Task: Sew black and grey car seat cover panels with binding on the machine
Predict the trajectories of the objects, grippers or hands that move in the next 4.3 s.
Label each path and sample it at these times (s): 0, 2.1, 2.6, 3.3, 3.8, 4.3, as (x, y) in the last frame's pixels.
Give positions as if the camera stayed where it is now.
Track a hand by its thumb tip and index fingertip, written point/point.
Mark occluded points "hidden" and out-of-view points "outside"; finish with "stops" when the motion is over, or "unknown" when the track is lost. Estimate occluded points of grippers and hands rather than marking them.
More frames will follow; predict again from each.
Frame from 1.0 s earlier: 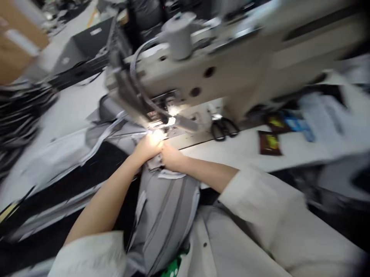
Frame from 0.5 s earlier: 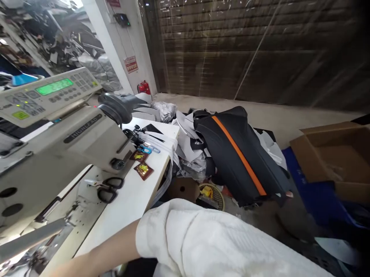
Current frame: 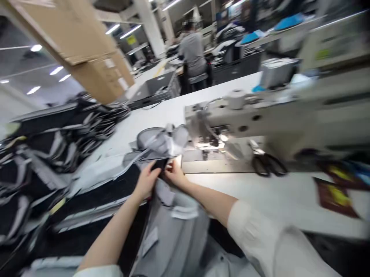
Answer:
black and grey car seat cover: (151, 196) (164, 178) outside (132, 184) (143, 187) (151, 179)
left hand: (160, 169)/(162, 162) (133, 196)/(130, 205) outside (157, 185)/(152, 162) (104, 200)/(93, 192) (142, 165)/(134, 159)

